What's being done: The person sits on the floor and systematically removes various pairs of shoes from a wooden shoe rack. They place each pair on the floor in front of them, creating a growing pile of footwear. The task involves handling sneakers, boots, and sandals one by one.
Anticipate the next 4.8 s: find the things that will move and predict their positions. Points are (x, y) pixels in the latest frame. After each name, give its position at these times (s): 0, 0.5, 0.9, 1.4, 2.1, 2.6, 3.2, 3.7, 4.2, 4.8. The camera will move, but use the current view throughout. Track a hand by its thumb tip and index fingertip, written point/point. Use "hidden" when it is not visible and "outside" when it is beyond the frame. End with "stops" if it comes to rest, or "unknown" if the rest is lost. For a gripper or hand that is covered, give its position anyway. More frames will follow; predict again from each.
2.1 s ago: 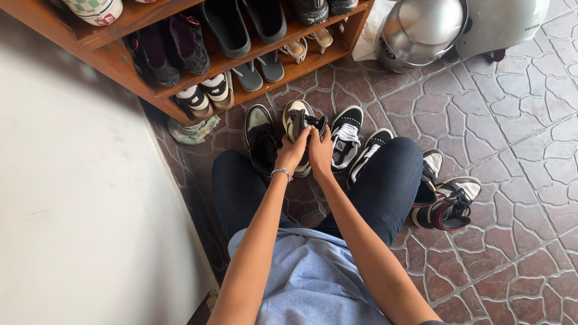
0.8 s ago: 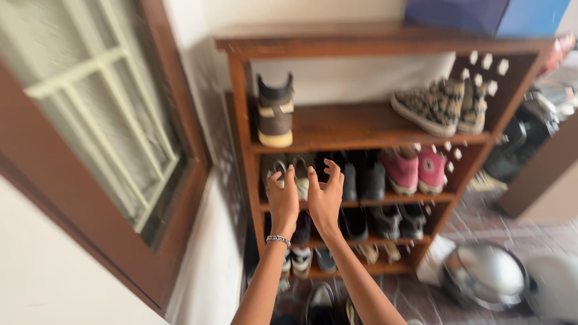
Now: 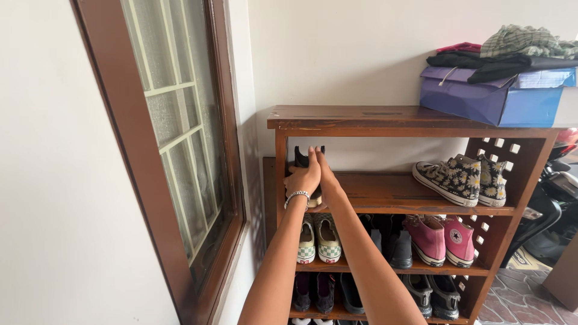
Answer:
brown and cream high-top sneaker: (305, 173) (309, 180) (320, 194) (329, 233) outside outside outside outside stops
left hand: (312, 148)/(290, 168) (315, 160)/(292, 182) (326, 177)/(299, 190) (337, 253)/(306, 242) outside outside outside outside (416, 293)/(406, 285) (451, 222)/(440, 222)
right hand: (318, 147)/(317, 161) (321, 160)/(318, 174) (331, 176)/(326, 177) (343, 248)/(343, 226) outside outside outside outside (430, 303)/(440, 295) (445, 222)/(471, 213)

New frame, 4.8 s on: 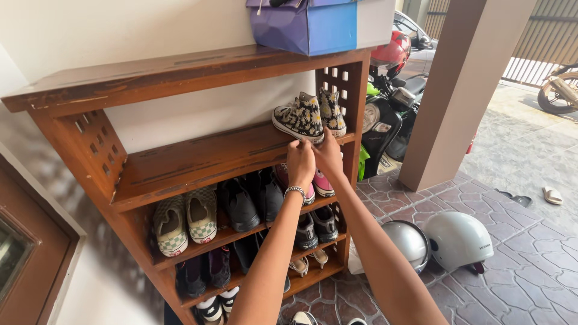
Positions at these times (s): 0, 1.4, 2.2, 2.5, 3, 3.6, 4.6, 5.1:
daisy-print high-top sneaker: (300, 119) (299, 132) (332, 239) (362, 298) outside outside outside outside
left hand: (306, 139)/(301, 142) (301, 116)/(287, 139) (334, 247)/(319, 238) (359, 321)/(349, 311) outside outside outside (327, 203)/(334, 210)
right hand: (306, 141)/(326, 126) (308, 115)/(317, 128) (348, 264)/(349, 246) outside/(374, 315) outside outside outside (350, 171)/(363, 168)

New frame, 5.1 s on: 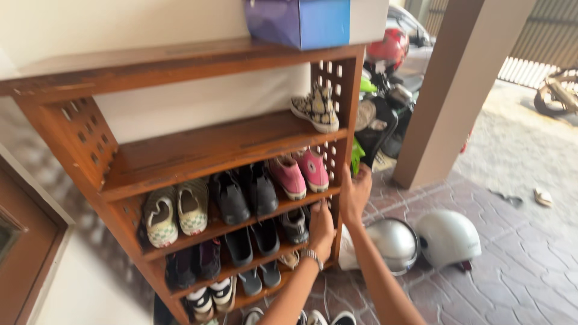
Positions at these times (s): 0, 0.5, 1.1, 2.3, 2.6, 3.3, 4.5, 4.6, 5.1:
daisy-print high-top sneaker: (316, 108) (313, 98) (314, 109) (340, 178) (382, 240) outside outside outside outside
left hand: (323, 199)/(329, 206) (322, 120)/(322, 131) (318, 94)/(311, 117) (341, 212)/(330, 190) (378, 274)/(374, 255) outside outside outside (325, 262)/(327, 268)
right hand: (346, 168)/(358, 166) (320, 107)/(329, 76) (324, 99)/(327, 93) (349, 205)/(356, 195) (387, 274)/(399, 264) outside outside outside (352, 245)/(363, 241)

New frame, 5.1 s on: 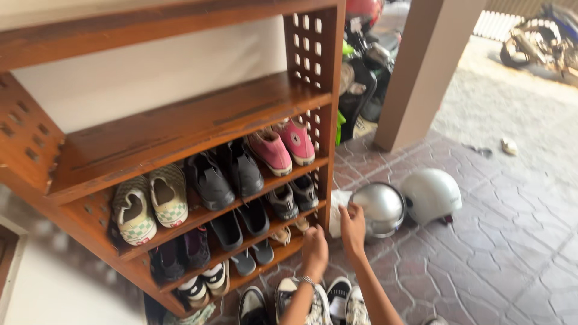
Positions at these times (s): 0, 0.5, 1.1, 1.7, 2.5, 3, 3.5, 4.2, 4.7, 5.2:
pink high-top sneaker: (296, 142) (296, 142) (292, 133) (295, 138) (302, 162) (308, 194) (319, 217) (393, 305) outside outside
left hand: (318, 227)/(319, 232) (298, 128)/(302, 139) (292, 122)/(282, 119) (294, 130)/(284, 136) (305, 168)/(299, 164) (312, 210)/(305, 196) (320, 238)/(314, 218) outside/(384, 307) outside outside
right hand: (342, 207)/(351, 202) (310, 117)/(312, 127) (294, 120)/(291, 129) (305, 126)/(308, 138) (316, 164)/(310, 167) (322, 209)/(320, 200) (332, 242)/(337, 229) outside/(405, 321) outside outside

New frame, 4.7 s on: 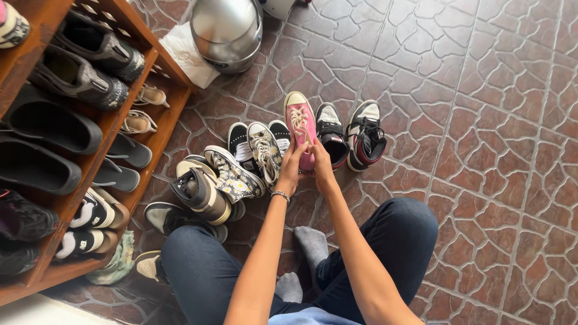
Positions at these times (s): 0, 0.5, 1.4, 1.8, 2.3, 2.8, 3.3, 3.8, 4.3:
pink high-top sneaker: (301, 126) (301, 142) (287, 136) stops
pink high-top sneaker: (9, 23) (9, 23) (9, 23) (9, 23) (9, 23) outside outside outside outside
left hand: (304, 145)/(296, 131) (301, 154)/(296, 146) (278, 137)/(284, 136) (207, 121)/(216, 118) (61, 97)/(85, 95) outside outside outside (6, 4)/outside
right hand: (313, 147)/(310, 140) (310, 156)/(303, 154) (290, 136)/(297, 127) (214, 114)/(221, 105) (82, 76)/(92, 70) outside outside outside outside

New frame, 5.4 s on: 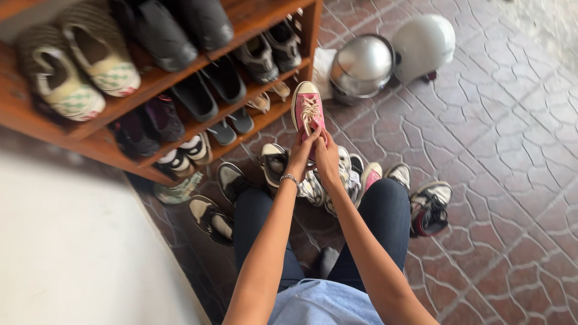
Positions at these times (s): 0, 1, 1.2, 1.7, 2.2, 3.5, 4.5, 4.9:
pink high-top sneaker: (309, 113) (356, 128) (355, 130) (357, 131) (356, 149) stops
black lace-up shoe: (203, 20) (203, 20) (203, 20) (203, 20) (203, 20) (173, 11) (209, 31) (264, 49)
left hand: (318, 130)/(310, 124) (353, 143)/(357, 149) (352, 144)/(352, 138) (345, 142)/(341, 141) (318, 124)/(319, 127) outside/(169, 32) (221, 61)/(201, 54) (267, 92)/(251, 78)
right hand: (321, 136)/(318, 127) (358, 143)/(362, 140) (358, 145)/(359, 142) (357, 140)/(365, 142) (329, 122)/(344, 120) (170, 31)/outside (244, 42)/(245, 45) (288, 67)/(284, 64)

